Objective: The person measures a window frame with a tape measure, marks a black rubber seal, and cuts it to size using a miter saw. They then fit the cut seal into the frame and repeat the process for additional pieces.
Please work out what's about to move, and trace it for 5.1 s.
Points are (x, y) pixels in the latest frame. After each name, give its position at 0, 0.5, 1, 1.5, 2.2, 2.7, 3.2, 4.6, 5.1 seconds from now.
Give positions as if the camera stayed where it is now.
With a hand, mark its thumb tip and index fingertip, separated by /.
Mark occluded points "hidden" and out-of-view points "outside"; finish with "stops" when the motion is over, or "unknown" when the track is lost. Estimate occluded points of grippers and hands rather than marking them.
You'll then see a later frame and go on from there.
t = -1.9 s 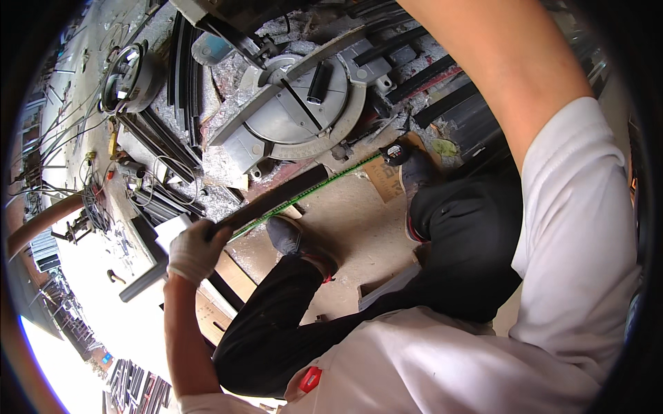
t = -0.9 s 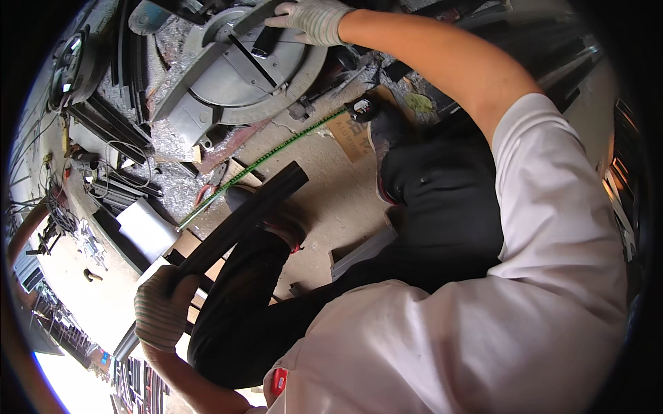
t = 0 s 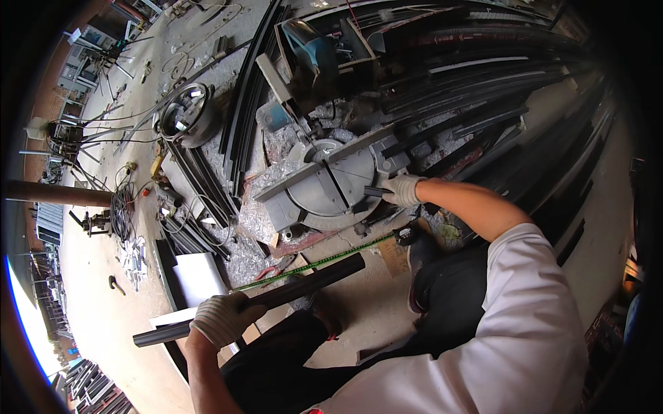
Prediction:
long black rubber seal: (254, 303) (258, 303) (260, 301) (256, 303) (257, 299) (249, 301) (226, 303) (200, 317) (201, 315)
short black rubber seal piece: (377, 191) (412, 172) hidden hidden hidden hidden hidden hidden hidden
left hand: (260, 308)/(249, 302) (260, 309)/(248, 307) (258, 311)/(249, 308) (255, 309)/(244, 308) (263, 307)/(251, 305) (262, 305)/(245, 306) (230, 301)/(219, 290) (191, 316)/(200, 313) (186, 315)/(193, 313)
right hand: (387, 195)/(391, 188) (412, 175)/(415, 179) (386, 184)/(388, 178) (364, 228)/(366, 212) (407, 127)/(403, 128) (357, 226)/(353, 202) (325, 290)/(320, 259) (337, 296)/(344, 291) (341, 302)/(344, 297)

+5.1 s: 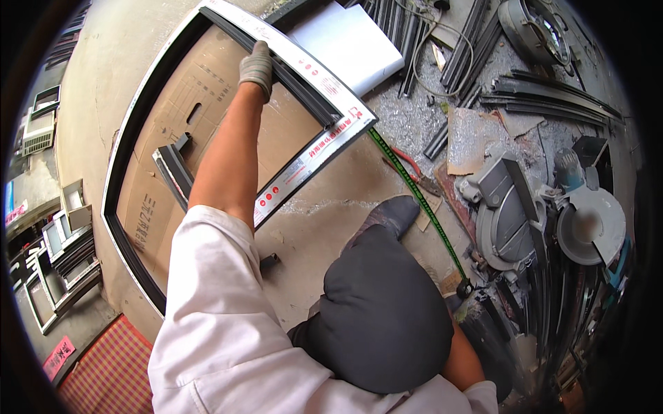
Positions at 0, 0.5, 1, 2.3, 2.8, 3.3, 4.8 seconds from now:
long black rubber seal: (275, 64) (276, 66) (284, 64) (290, 71) (286, 71) (276, 61) (282, 68)
left hand: (260, 41)/(269, 50) (262, 40)/(262, 56) (269, 40)/(269, 52) (267, 39)/(269, 52) (260, 38)/(265, 53) (265, 39)/(267, 59) (271, 47)/(274, 69)

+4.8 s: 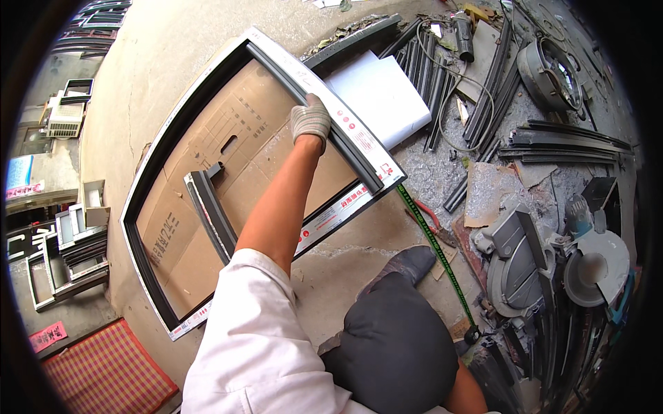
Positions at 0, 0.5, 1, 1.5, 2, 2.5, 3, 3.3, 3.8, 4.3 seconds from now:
long black rubber seal: (319, 114) (310, 105) (324, 108) (325, 112) (322, 113) (323, 117) (409, 162) (465, 193) (500, 232) (501, 224)
left hand: (311, 92)/(311, 113) (300, 79)/(297, 95) (299, 77)/(305, 89) (300, 76)/(306, 87) (302, 77)/(307, 87) (301, 72)/(312, 84) (373, 88)/(377, 100) (436, 129)/(428, 144) (488, 228)/(500, 209) (493, 219)/(485, 209)
right hand: (413, 307)/(417, 306) (415, 308)/(418, 308) (416, 311)/(421, 312) (416, 312)/(419, 311) (416, 310)/(418, 308) (417, 261)/(422, 252) (439, 248)/(462, 224) (491, 273)/(495, 261) (518, 300)/(510, 293) (525, 282)/(519, 278)

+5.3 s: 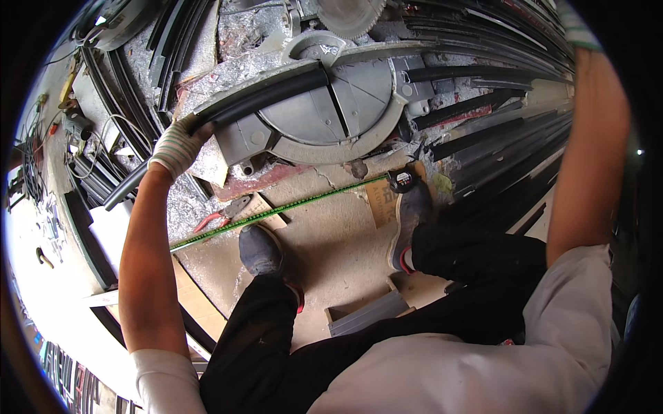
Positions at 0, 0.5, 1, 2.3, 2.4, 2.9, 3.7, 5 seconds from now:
miter saw with blue handle: (326, 60) (342, 62) (361, 64) (362, 95) stops

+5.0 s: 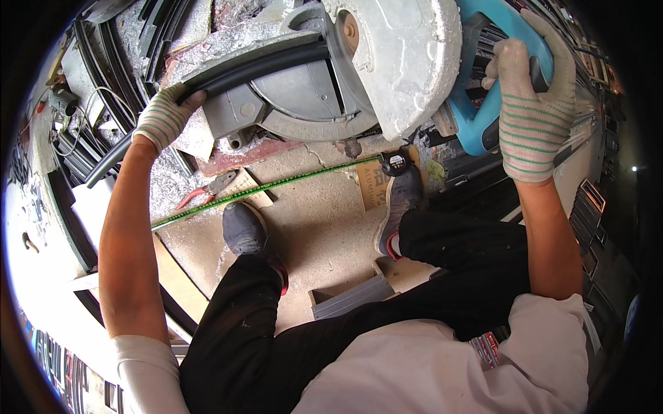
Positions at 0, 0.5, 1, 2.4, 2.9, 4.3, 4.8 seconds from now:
long black rubber seal: (201, 88) (203, 87) (202, 87) (202, 87) (202, 87) (187, 109) (151, 167)
miter saw with blue handle: (362, 68) (363, 70) (360, 71) (355, 71) (352, 72) (364, 50) (352, 36)
left hand: (203, 95)/(193, 94) (205, 94)/(193, 93) (204, 94)/(192, 93) (206, 94)/(195, 93) (205, 95)/(195, 94) (190, 114)/(183, 108) (140, 189)/(128, 175)
right hand: (503, 45)/(516, 19) (501, 46)/(513, 24) (502, 51)/(513, 26) (490, 77)/(510, 51) (484, 83)/(507, 57) outside unknown

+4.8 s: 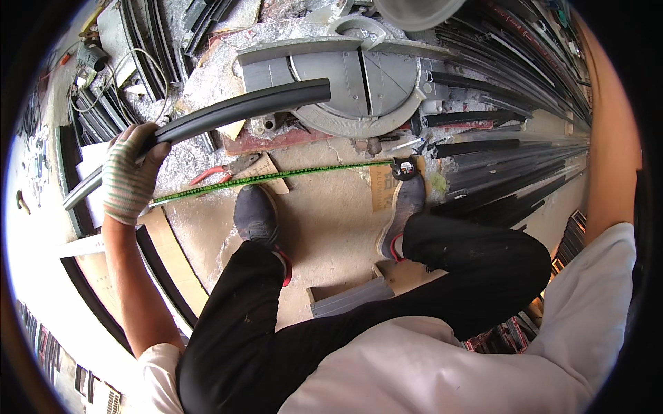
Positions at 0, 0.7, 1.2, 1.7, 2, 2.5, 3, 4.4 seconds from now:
long black rubber seal: (186, 126) (165, 174) (113, 198) (98, 255) (105, 249) (106, 242) (106, 242) (112, 240)
miter saw with blue handle: (383, 51) (368, 24) stops
left hand: (171, 145)/(159, 130) (157, 191)/(149, 168) (104, 220)/(101, 223) (92, 248)/(100, 242) (98, 249)/(105, 244) (93, 244)/(103, 241) (92, 244)/(103, 242) (89, 248)/(98, 237)

